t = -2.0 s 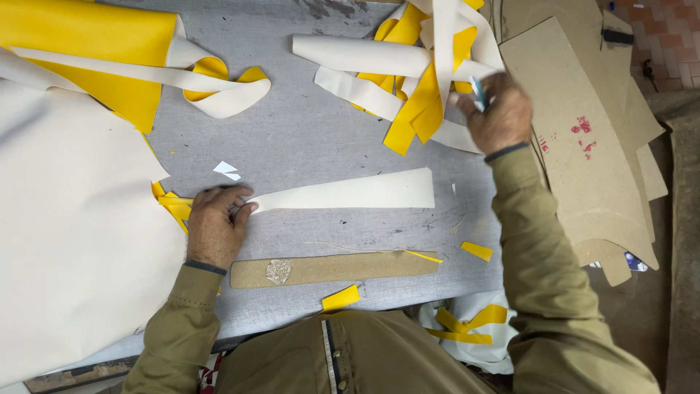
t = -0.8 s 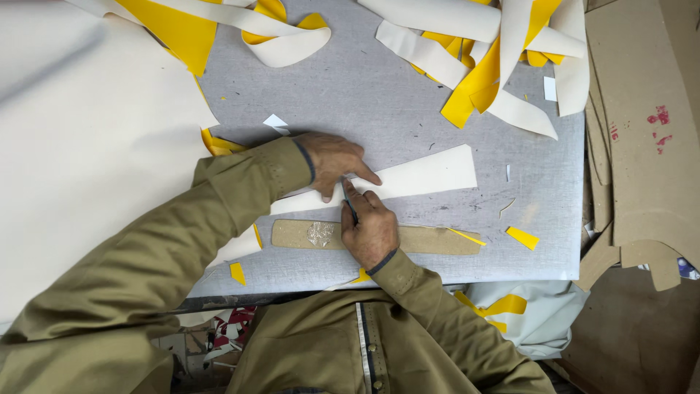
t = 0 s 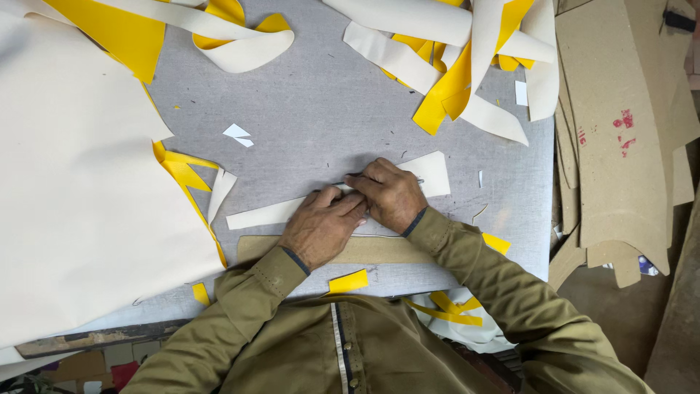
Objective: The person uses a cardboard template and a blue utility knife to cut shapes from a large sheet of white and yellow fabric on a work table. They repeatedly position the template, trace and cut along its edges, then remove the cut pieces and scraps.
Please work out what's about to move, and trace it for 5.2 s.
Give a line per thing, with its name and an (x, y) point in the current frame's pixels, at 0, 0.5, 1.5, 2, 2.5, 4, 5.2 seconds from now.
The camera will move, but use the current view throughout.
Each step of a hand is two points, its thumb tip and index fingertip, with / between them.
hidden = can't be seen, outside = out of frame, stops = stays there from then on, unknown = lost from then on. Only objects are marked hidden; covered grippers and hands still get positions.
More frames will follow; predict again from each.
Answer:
blue utility knife: (355, 181) (461, 160) (439, 159) (445, 149) (314, 206) (513, 201) (393, 224)
tapered white fabric strip: (377, 186) (377, 186) (364, 202) outside outside stops
notched white and yellow fabric panel: (115, 31) (115, 31) (115, 31) (115, 31) (115, 31) (115, 31) (120, 338)
left hand: (359, 226)/(362, 208) (371, 228)/(380, 201) (388, 202)/(392, 185) outside (243, 221)/(235, 189) (256, 258)/(231, 218) (89, 357)/(132, 292)
right hand: (362, 197)/(348, 178) (470, 172)/(453, 161) (430, 163)/(441, 147) (435, 146)/(447, 141) (320, 214)/(317, 201) (458, 193)/(469, 183) (396, 236)/(385, 222)

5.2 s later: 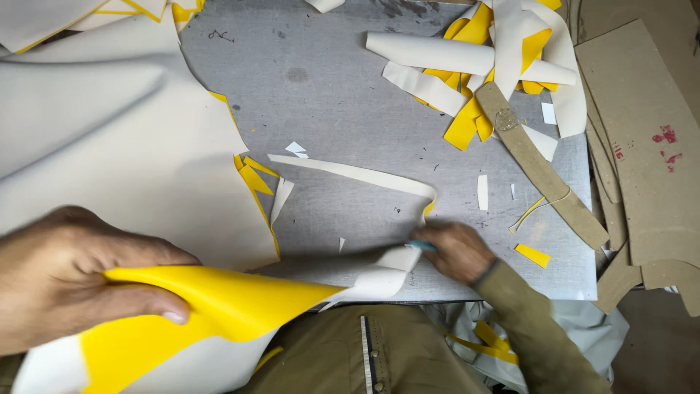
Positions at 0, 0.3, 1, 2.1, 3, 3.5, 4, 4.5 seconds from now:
blue utility knife: (422, 245) (606, 366) (521, 285) (592, 219) (562, 147) (464, 180) (387, 206) (474, 237)
long cardboard strip template: (540, 166) (540, 166) (540, 166) (540, 166) (473, 142) (418, 185) (370, 223) (367, 227)
notched white and yellow fabric panel: (197, 323) (294, 217) (379, 166) (314, 149) (329, 154) stops
large white and yellow fabric sheet: (115, 148) (115, 148) (115, 148) (115, 148) (174, 195) (157, 204) (187, 205) (187, 205)
left hand: (192, 299)/(219, 263) (314, 129)/(312, 109) (407, 242)/(397, 205) (281, 186)/(240, 161) (262, 251)/(230, 220) (226, 286)/(221, 272) (243, 259)/(221, 235) (287, 250)/(281, 228)
right hand: (425, 256)/(415, 243) (560, 371)/(542, 348) (499, 287)/(521, 278) (601, 229)/(599, 213) (548, 145)/(564, 142) (617, 64)/(620, 56) (381, 219)/(380, 207) (456, 237)/(469, 217)

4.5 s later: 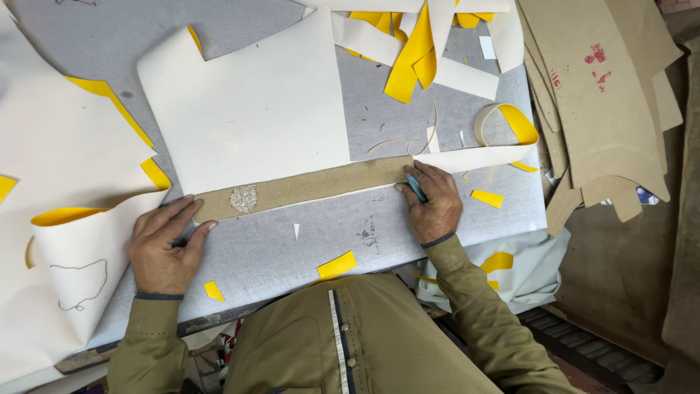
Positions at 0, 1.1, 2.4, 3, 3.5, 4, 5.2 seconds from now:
blue utility knife: (416, 188) (445, 162) (286, 171) (458, 153) (412, 168) (414, 186) (348, 124)
long cardboard strip template: (304, 188) (288, 187) (308, 181) stops
left hand: (213, 223)/(201, 200) (237, 229)/(228, 207) (257, 225)/(240, 207) (263, 214)/(244, 200) (379, 180)/(396, 164) (383, 170)/(399, 149) (248, 70)/(275, 21)
right hand: (398, 190)/(410, 168) (416, 169)/(428, 158) (301, 180)/(281, 169) (463, 160)/(456, 155) (409, 174)/(413, 152) (416, 189)/(415, 167) (329, 175)/(320, 105)

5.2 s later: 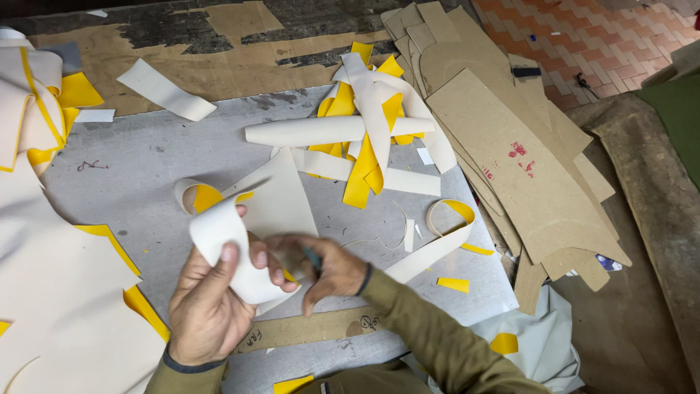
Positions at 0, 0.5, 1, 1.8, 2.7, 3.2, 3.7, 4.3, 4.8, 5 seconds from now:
blue utility knife: (312, 257) (251, 273) (288, 315) (368, 204) (381, 179) (361, 159) (317, 203) (311, 160) (381, 52) (355, 117)
notched white and yellow fabric panel: (268, 213) (267, 218) (250, 259) (213, 266) stops
bunch of white and yellow fabric strips: (230, 246) (125, 269) (87, 292) (275, 214) (262, 231) (281, 249) (234, 240) (248, 259) (261, 267) (284, 281)
long white strip with tapered ends: (334, 130) (334, 130) (334, 130) (334, 130) (334, 130) (334, 130) (334, 130) (331, 130) (345, 85) hidden
left hand: (223, 251)/(240, 213) (97, 269)/(94, 237) (39, 230)/(15, 197) (271, 205)/(278, 181) (273, 252)/(269, 189) (251, 214)/(280, 200) (190, 223)/(216, 176) (248, 242)/(261, 218) (264, 253)/(293, 240) (269, 263)/(318, 263)
right hand: (302, 304)/(286, 246) (234, 304)/(232, 283) (277, 317)/(279, 305) (334, 229)/(354, 202) (364, 196)/(377, 172) (335, 149)/(329, 147) (310, 205)/(312, 193) (317, 167)/(324, 129) (353, 85)/(367, 75) unknown

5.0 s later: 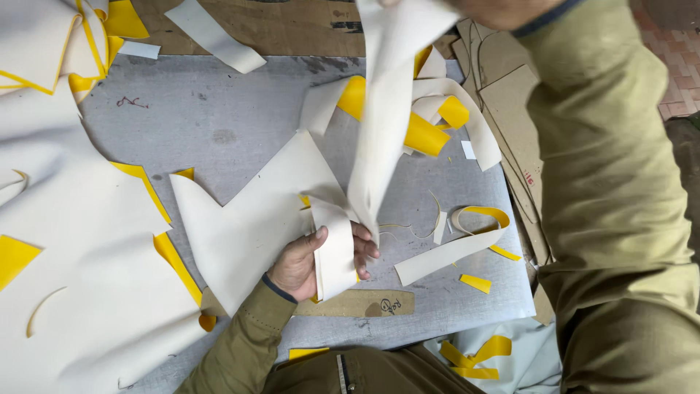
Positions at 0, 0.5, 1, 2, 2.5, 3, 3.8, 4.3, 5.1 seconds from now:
blue utility knife: (448, 77) (342, 264) (377, 61) (395, 212) stops
bunch of white and yellow fabric strips: (331, 250) (264, 224) (307, 221) (317, 199) (308, 188) (322, 185) (330, 182) (337, 197) (306, 221)
wide folded white and yellow strip: (377, 109) (377, 109) (377, 109) (323, 90) (294, 105) stops
left hand: (320, 229)/(365, 237) (245, 185)/(304, 163) (252, 199)/(326, 180) (288, 215)/(314, 194) (307, 203)/(319, 186) (289, 196)/(304, 166) (298, 190)/(309, 154) (315, 182)/(348, 175) (298, 192)/(335, 173)

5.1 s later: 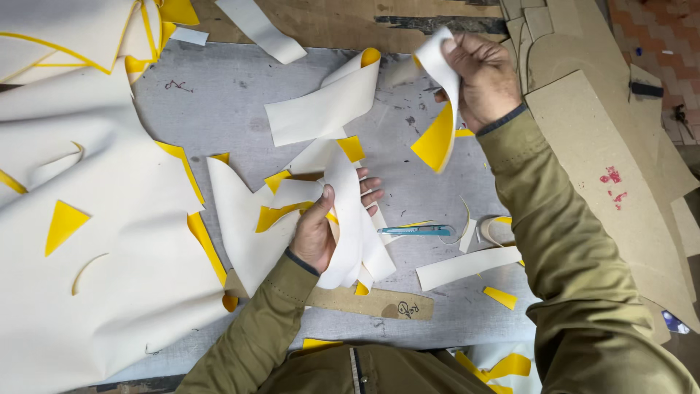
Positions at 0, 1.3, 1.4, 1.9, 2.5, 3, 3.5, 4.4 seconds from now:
blue utility knife: (418, 231) hidden hidden (421, 240) (466, 239) stops
long cardboard strip template: (330, 297) (330, 297) (330, 297) (330, 297) (330, 297) (330, 297) (330, 297) (342, 320)
notched white and yellow fabric panel: (273, 224) (273, 224) (273, 224) (273, 224) (283, 244) (355, 203) (349, 229) (346, 229)
bunch of white and yellow fabric strips: (337, 217) outside outside outside outside outside outside hidden
left hand: (328, 188)/(365, 173) (21, 30)/outside (32, 33)/outside (153, 202)/(135, 150) (246, 258)/(208, 233) (293, 209)/(264, 164) (303, 202)/(307, 163) (309, 346)/(304, 290)
right hand: (450, 54)/(436, 64) (363, 264)/(386, 230) (366, 269)/(388, 235) (400, 232)/(394, 222) (341, 229)/(346, 217) (417, 203)/(437, 177) (321, 245)/(361, 200) (376, 341)/(372, 314)

